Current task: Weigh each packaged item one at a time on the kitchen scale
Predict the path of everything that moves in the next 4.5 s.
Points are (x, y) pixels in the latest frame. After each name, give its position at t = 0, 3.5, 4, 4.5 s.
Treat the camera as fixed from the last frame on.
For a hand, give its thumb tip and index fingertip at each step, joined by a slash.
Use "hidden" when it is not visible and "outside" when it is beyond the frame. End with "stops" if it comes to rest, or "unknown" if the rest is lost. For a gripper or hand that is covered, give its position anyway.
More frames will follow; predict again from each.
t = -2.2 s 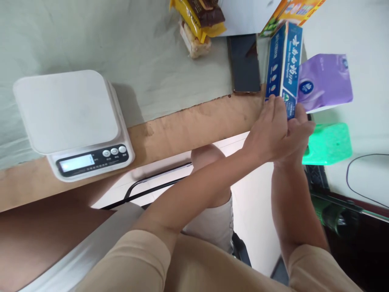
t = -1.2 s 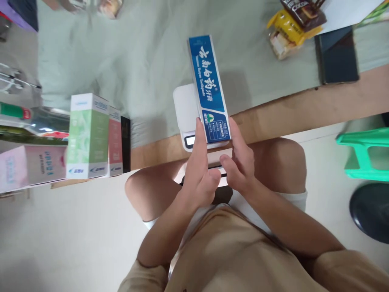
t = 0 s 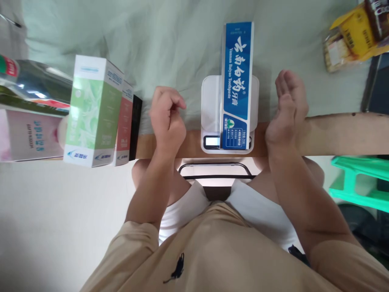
blue toothpaste box: (237, 86) (145, 121) stops
left hand: (187, 100)/(184, 115) (64, 161)/(106, 156) unknown
right hand: (286, 97)/(285, 77) (143, 149)/(150, 126) (152, 160)/(154, 135) (342, 170)/(357, 160)

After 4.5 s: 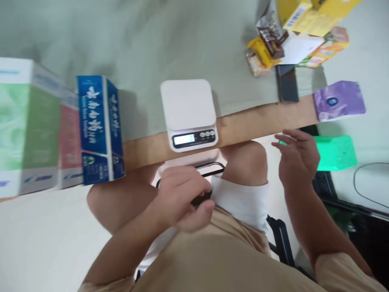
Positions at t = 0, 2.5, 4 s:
purple tissue pack: (339, 101) (339, 101) (196, 92)
left hand: (210, 200)/(203, 198) (130, 105)/(147, 102) (158, 122)/(166, 105)

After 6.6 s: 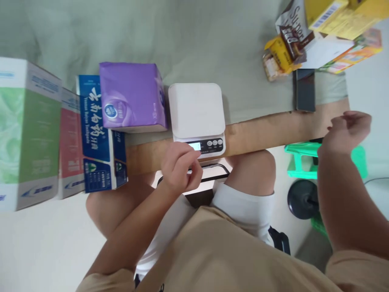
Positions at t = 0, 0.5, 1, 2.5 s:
brown cocoa snack packet: (293, 42) (293, 42) (292, 45) (195, 108)
left hand: (193, 159)/(204, 154) (196, 155)/(203, 162) (191, 163)/(197, 166) (182, 149)/(179, 158)
right hand: (326, 120)/(347, 115) (283, 86)/(305, 62) (284, 74)/(301, 58) (255, 100)/(238, 115)

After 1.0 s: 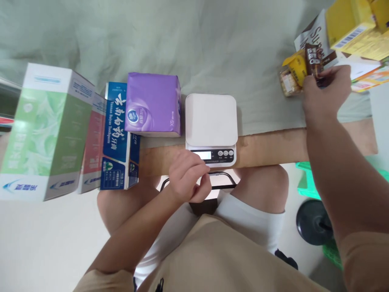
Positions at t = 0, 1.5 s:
brown cocoa snack packet: (314, 62) (212, 119)
left hand: (203, 172)/(209, 176) (197, 158)/(191, 165)
right hand: (302, 89)/(323, 75) (273, 115)/(253, 127)

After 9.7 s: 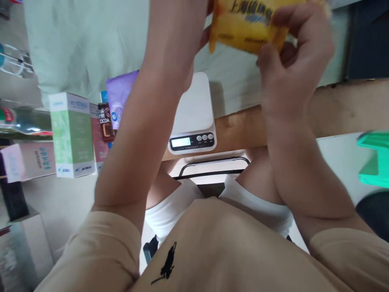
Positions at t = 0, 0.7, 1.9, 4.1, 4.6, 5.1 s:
yellow soap packet: (250, 20) (182, 103) (180, 100) (93, 122) (107, 117) (99, 114)
left hand: (151, 7)/outside (143, 95)/(152, 81) (68, 109)/(136, 108) unknown
right hand: (264, 54)/(265, 22) (197, 104)/(189, 100) (185, 117)/(181, 89) (97, 112)/(70, 112) (112, 105)/(84, 101) (230, 27)/(212, 17)

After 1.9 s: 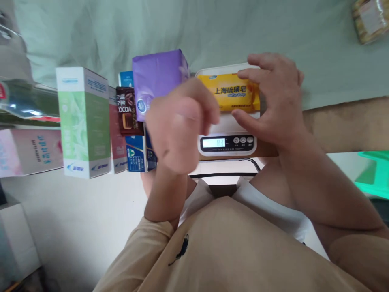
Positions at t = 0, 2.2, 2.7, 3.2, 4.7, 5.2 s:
yellow soap packet: (229, 92) (117, 109) (131, 104) (121, 99) stops
clear-wrapped pastry: (372, 18) hidden hidden hidden outside (348, 4)
right hand: (229, 113)/(233, 80) (124, 96)/(91, 93) (141, 89)/(107, 80) outside outside outside

